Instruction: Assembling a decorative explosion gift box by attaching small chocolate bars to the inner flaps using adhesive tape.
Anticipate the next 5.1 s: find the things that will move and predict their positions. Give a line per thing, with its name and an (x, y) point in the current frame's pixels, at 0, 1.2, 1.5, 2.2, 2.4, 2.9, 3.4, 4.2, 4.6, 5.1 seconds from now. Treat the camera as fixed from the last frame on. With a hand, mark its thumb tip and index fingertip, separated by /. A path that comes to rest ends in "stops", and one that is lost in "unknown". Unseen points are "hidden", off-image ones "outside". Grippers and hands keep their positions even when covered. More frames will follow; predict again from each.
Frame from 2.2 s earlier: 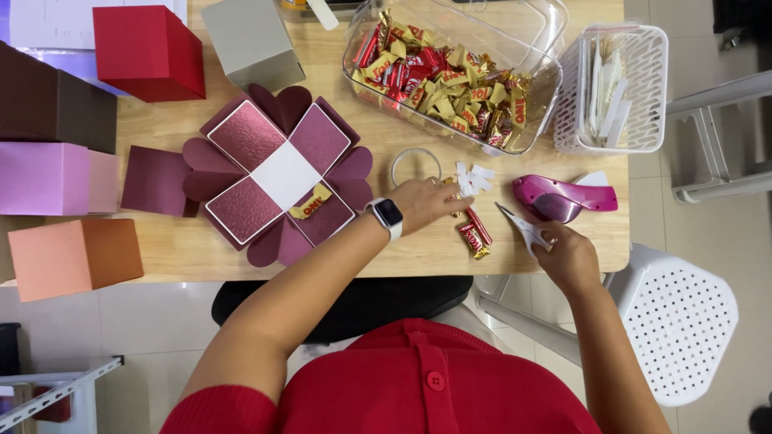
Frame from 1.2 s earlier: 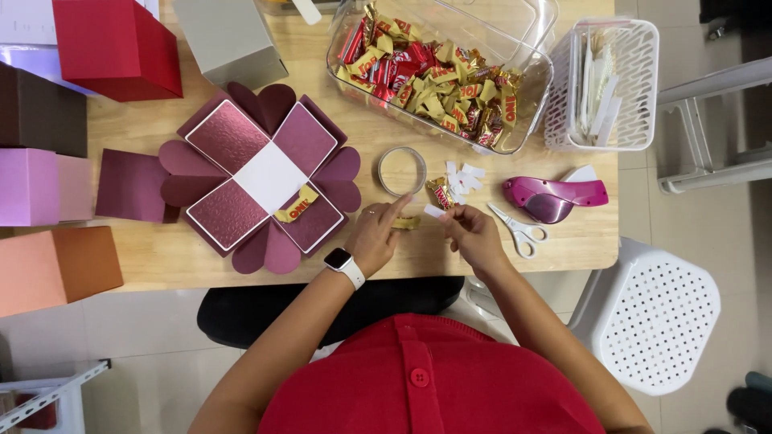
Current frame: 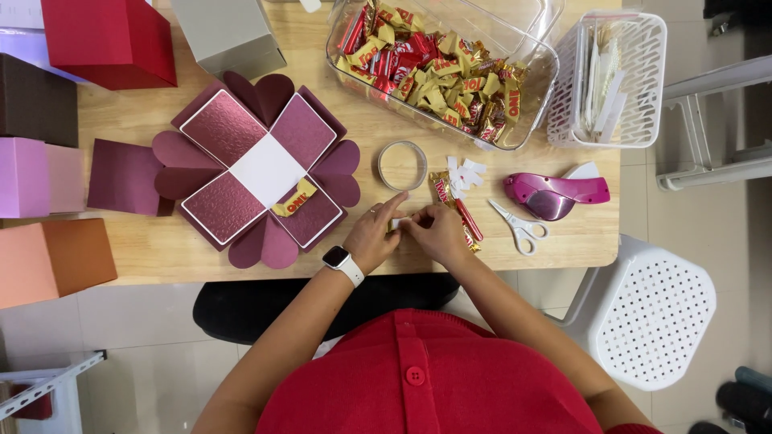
mini Toblerone bar: (294, 199) (294, 199) (295, 196) (296, 191) (293, 191) (353, 238) (358, 251) (359, 252) (379, 247) (383, 259)
white adhesive tape strip: hidden (403, 217) (406, 244) (389, 241) (391, 240) (396, 231) (362, 249) (363, 249) (371, 246) (380, 243)
left hand: (397, 234)/(407, 192) (354, 240)/(363, 204) (302, 206)/(290, 192) (303, 217)/(309, 197) (302, 216)/(308, 195) (347, 241)/(352, 215) (356, 245)/(368, 223) (359, 246)/(371, 223) (376, 259)/(386, 233) (390, 264)/(381, 246)
right hand: (405, 222)/(414, 223) (411, 224)/(410, 226) (415, 250)/(416, 249) (401, 260)/(399, 247) (403, 260)/(401, 247) (410, 232)/(410, 230) (373, 240)/(378, 240) (372, 244)/(378, 238) (380, 254)/(390, 251) (396, 260)/(398, 245)

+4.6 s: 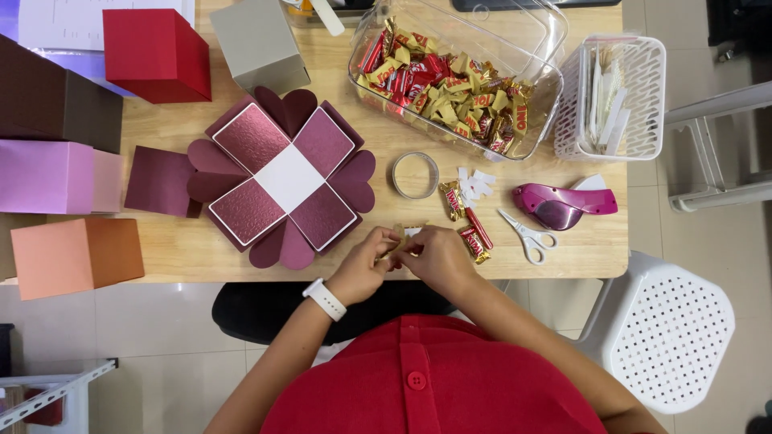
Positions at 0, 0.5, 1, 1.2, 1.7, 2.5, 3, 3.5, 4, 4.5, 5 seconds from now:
white adhesive tape strip: (388, 247) (396, 245) (403, 243) (407, 240) (403, 238) hidden hidden hidden hidden hidden (404, 259)
left hand: (392, 262)/(401, 237) (404, 266)/(396, 249) (390, 242)/(383, 244) (392, 240)/(386, 241) (410, 248)/(395, 222) (397, 254)/(394, 234) (395, 253)/(392, 233) (392, 255)/(394, 237) (391, 244)/(387, 233) (403, 255)/(399, 237) (405, 258)/(402, 239)
right hand: (396, 256)/(406, 253) (411, 263)/(413, 248) (417, 238)/(420, 233) (420, 234)/(421, 235) (414, 241)/(419, 236) (406, 249)/(401, 246) (407, 248)/(403, 247) (404, 249)/(402, 250) (398, 247)/(396, 241) (404, 246)/(403, 246) (407, 252)/(410, 250)

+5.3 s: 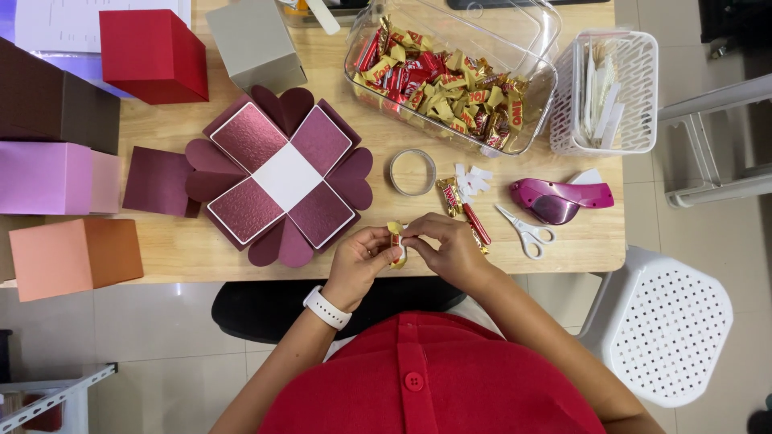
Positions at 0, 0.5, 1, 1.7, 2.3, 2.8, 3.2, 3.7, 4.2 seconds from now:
mini Toblerone bar: (396, 244) (396, 246) (395, 246) (392, 235) (393, 238) (391, 242) (375, 228) (384, 228) (381, 220)
left hand: (402, 249)/(398, 230) (404, 250)/(399, 231) (403, 251)/(397, 231) (403, 243)/(395, 219) (403, 246)/(393, 224) (395, 243)/(389, 222) (384, 237)/(368, 201) (374, 237)/(386, 205) (372, 235)/(337, 214)
right hand: (400, 240)/(401, 238) (404, 243)/(404, 245) (403, 244)/(404, 243) (403, 231)/(402, 229) (401, 233)/(405, 234) (401, 241)/(410, 243) (477, 199)/(485, 202) (391, 237)/(392, 217) (398, 205)/(393, 212)

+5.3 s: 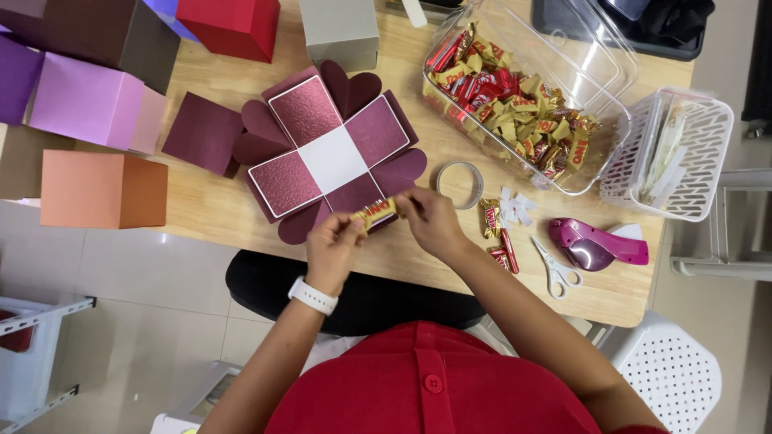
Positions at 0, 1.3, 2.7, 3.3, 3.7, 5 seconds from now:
mini Toblerone bar: (376, 212) (352, 196) (353, 198) (353, 199) (353, 198) (360, 198)
left hand: (360, 217)/(363, 218) (337, 206)/(339, 209) (336, 207)/(336, 211) (336, 207)/(336, 211) (337, 208)/(337, 211) (348, 206)/(339, 201)
right hand: (396, 198)/(396, 202) (367, 180)/(370, 183) (372, 183)/(374, 187) (368, 186)/(373, 186) (370, 186)/(373, 187) (462, 183)/(457, 183)

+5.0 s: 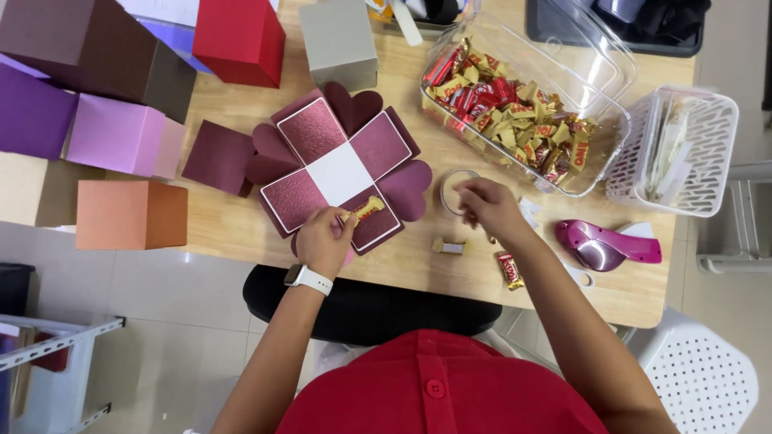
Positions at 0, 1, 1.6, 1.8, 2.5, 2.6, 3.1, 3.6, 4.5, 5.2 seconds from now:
mini Toblerone bar: (450, 247) (443, 245) (404, 264) (389, 266) (385, 268) (385, 267) (387, 263) (387, 265) (390, 263) (393, 268)
white adhesive tape strip: (452, 247) (452, 246) (405, 274) (376, 285) (362, 302) (363, 302) (368, 297) (374, 294) (379, 292) (384, 295)
left hand: (354, 219)/(345, 215) (409, 178)/(417, 173) (401, 274)/(402, 262) (377, 278)/(378, 272) (372, 291)/(376, 284) (372, 291)/(378, 283) (375, 283)/(382, 275) (381, 280)/(387, 274) (385, 282)/(390, 271) (390, 288)/(395, 276)
right hand: (463, 192)/(458, 191) (457, 257)/(460, 242) (388, 285)/(395, 275) (386, 292)/(394, 281) (377, 290)/(377, 290) (379, 290)/(379, 291) (380, 284)/(380, 281) (389, 283)/(383, 286) (391, 280)/(388, 280) (399, 284)/(399, 293)

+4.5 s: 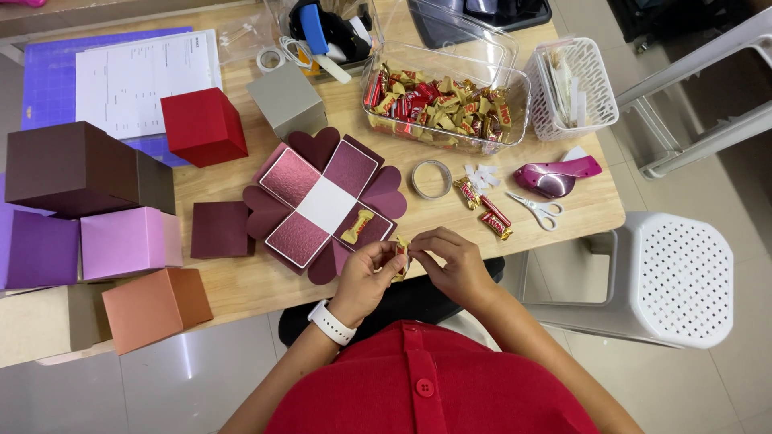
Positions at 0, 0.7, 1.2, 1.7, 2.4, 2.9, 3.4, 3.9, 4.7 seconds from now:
mini Toblerone bar: (401, 258) (406, 261) (406, 258) (408, 256) (410, 253) (411, 252) (390, 235) (408, 247) (462, 227)
white adhesive tape strip: (407, 260) (412, 261) (414, 256) (414, 255) (418, 253) (417, 256) (461, 230) (500, 207) (500, 207)
left hand: (407, 257)/(406, 249) (413, 258)/(412, 250) (412, 255)/(412, 249) (417, 253)/(415, 246) (415, 249)/(416, 244) (414, 247)/(414, 243) (384, 232)/(389, 222) (398, 247)/(407, 231) (291, 165)/(280, 145)
right hand: (411, 249)/(410, 248) (419, 249)/(422, 253) (421, 244)/(422, 243) (417, 243)/(424, 247) (429, 240)/(428, 242) (428, 245)/(425, 247) (496, 212)/(480, 183) (427, 243)/(417, 265) (476, 233)/(474, 232)

